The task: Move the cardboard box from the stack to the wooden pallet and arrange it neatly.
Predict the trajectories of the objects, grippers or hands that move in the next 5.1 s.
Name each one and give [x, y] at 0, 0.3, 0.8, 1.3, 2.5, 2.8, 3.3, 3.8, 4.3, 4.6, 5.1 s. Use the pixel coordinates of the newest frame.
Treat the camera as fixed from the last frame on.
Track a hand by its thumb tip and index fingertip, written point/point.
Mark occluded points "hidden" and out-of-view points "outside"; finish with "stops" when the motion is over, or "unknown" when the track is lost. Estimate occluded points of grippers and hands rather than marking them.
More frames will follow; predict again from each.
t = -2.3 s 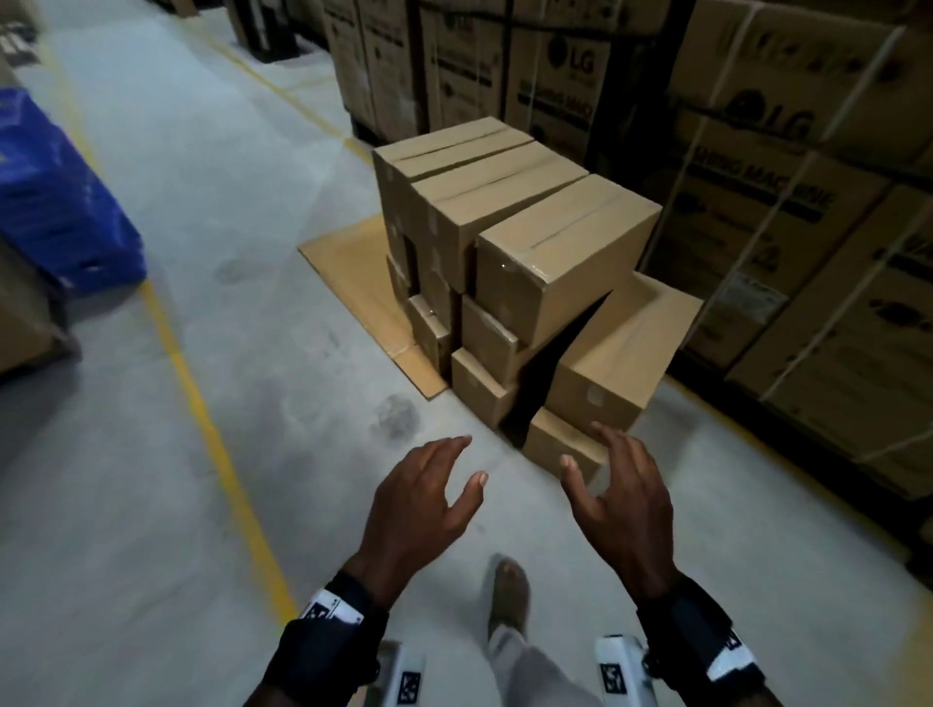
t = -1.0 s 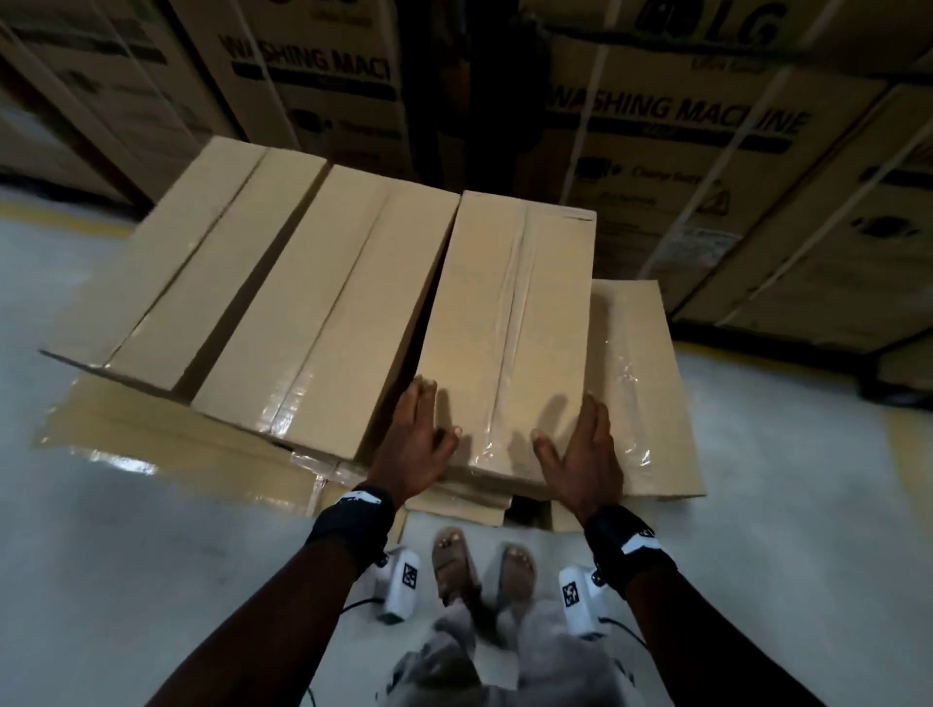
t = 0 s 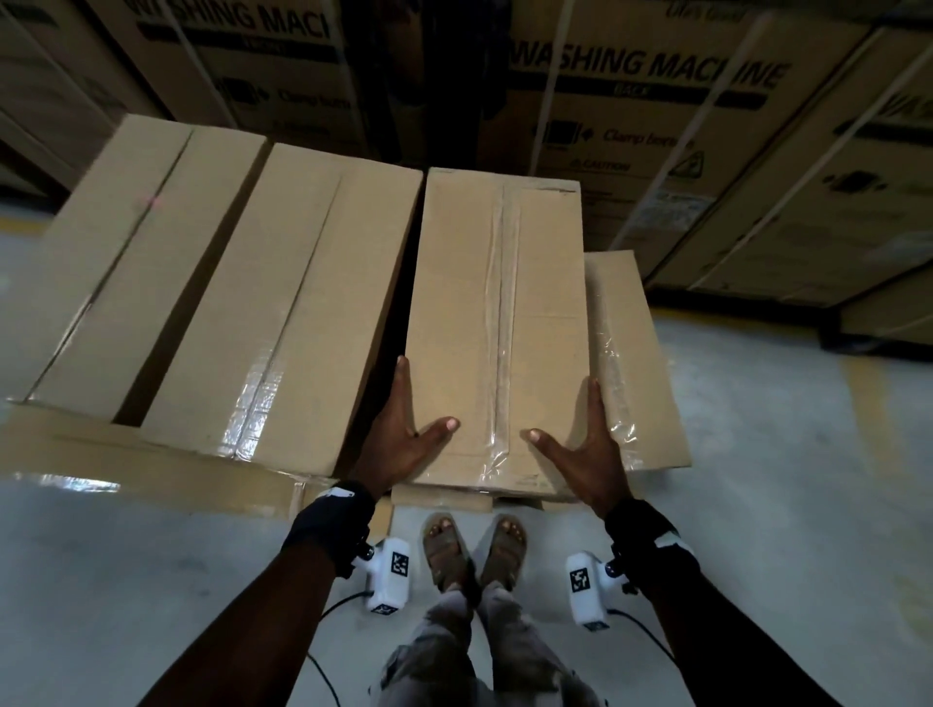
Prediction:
brown cardboard box with wrinkled clear tape: [500, 328] [563, 347] [799, 440] outside hidden hidden hidden hidden hidden hidden hidden
left hand: [455, 420]/[400, 358] [497, 450]/[424, 374] [641, 541]/[519, 473] outside outside unknown
right hand: [534, 432]/[599, 379] [591, 449]/[659, 387] [731, 488]/[773, 389] [851, 598]/[838, 462] outside outside outside unknown

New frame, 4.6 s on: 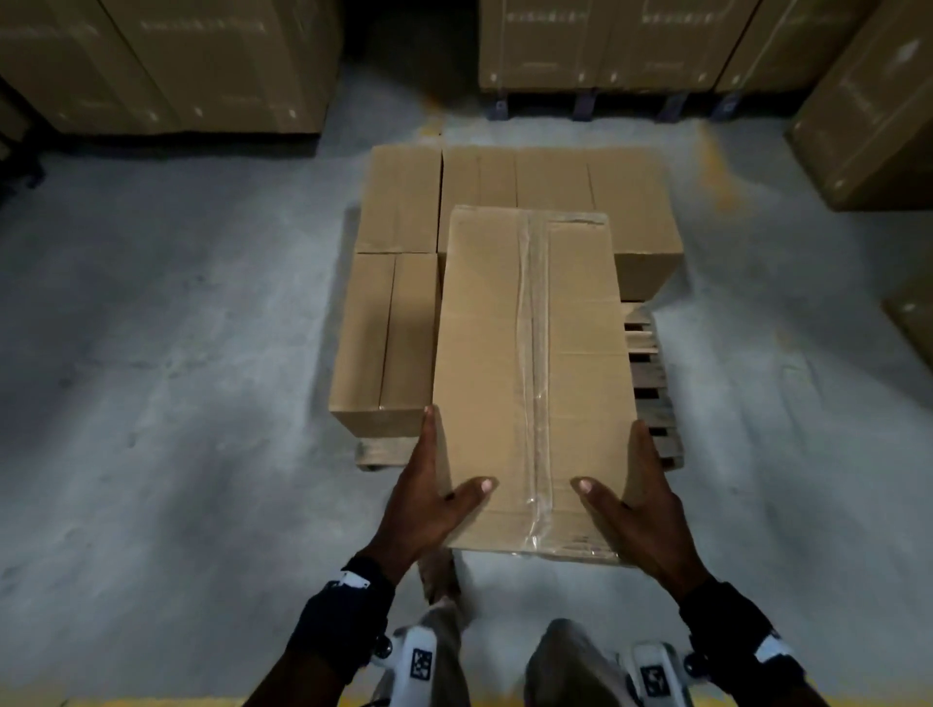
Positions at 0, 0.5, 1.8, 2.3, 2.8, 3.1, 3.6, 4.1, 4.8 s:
brown cardboard box with wrinkled clear tape: [534, 376] [492, 335] [480, 326] [478, 326] [480, 326] [480, 326] [480, 326] [480, 326] hidden
left hand: [494, 480]/[424, 402] [470, 391]/[429, 352] [454, 385]/[436, 361] [440, 409]/[430, 378] [453, 405]/[442, 377] [477, 387]/[463, 368] [538, 431]/[530, 402] outside/[834, 653] outside
right hand: [583, 480]/[647, 420] [523, 394]/[560, 362] [503, 382]/[530, 357] [499, 414]/[531, 367] [505, 399]/[530, 376] [537, 382]/[552, 370] [628, 454]/[657, 443] outside unknown

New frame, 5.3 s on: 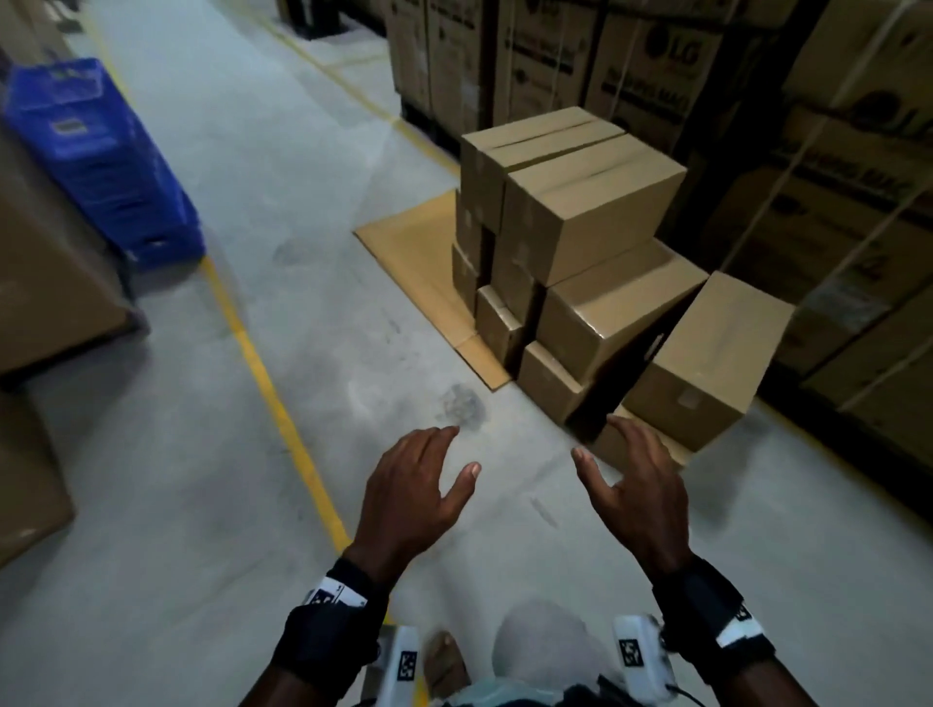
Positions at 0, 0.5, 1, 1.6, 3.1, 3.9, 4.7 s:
plain brown taped cardboard box: [595, 187] [595, 187] [595, 187] [594, 193] [631, 181] [598, 193] [454, 286]
left hand: [471, 465]/[455, 434] [493, 262]/[485, 250] [516, 165]/[514, 160] [531, 149]/[533, 143] [569, 145]/[564, 118] [568, 185]/[534, 158] [532, 325]/[451, 331]
right hand: [581, 452]/[605, 424] [546, 266]/[568, 262] [550, 171]/[574, 172] [558, 176]/[593, 179] [596, 168]/[651, 164] [616, 190]/[662, 176] [568, 295]/[554, 240]

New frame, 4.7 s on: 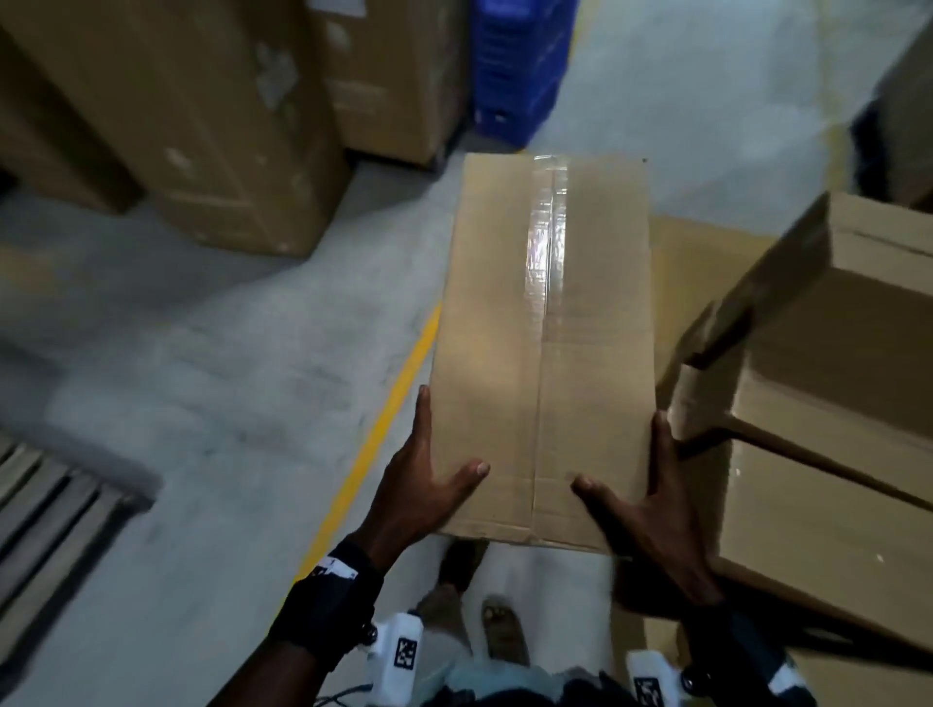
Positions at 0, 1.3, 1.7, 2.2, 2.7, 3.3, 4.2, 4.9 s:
plain brown taped cardboard box: [547, 343] outside outside outside outside outside outside outside
left hand: [486, 462]/[418, 381] outside outside outside outside outside outside outside
right hand: [577, 480]/[662, 407] outside outside outside outside outside outside outside

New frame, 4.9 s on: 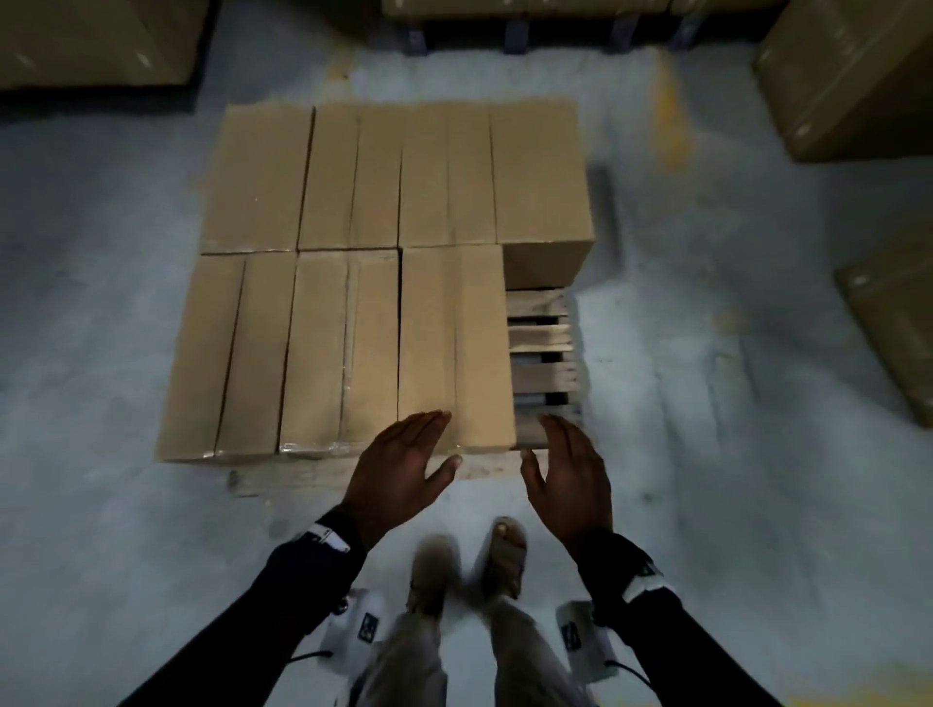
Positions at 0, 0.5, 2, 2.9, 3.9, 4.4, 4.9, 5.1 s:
left hand: [455, 458]/[446, 417] [654, 672]/[649, 580] unknown
right hand: [529, 455]/[543, 426] outside/[794, 699] unknown

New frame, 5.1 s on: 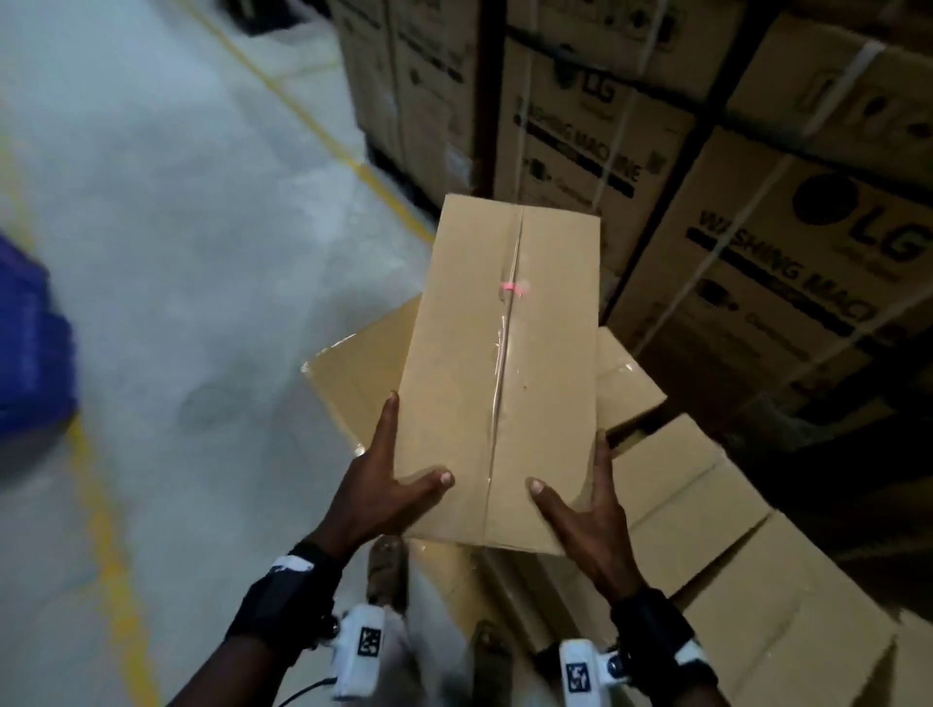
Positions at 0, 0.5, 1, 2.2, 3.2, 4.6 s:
brown cardboard box with pink mark: [503, 367] [296, 576] hidden hidden hidden hidden
left hand: [451, 473]/[388, 391] outside unknown
right hand: [538, 484]/[605, 430] outside/[458, 564] outside unknown

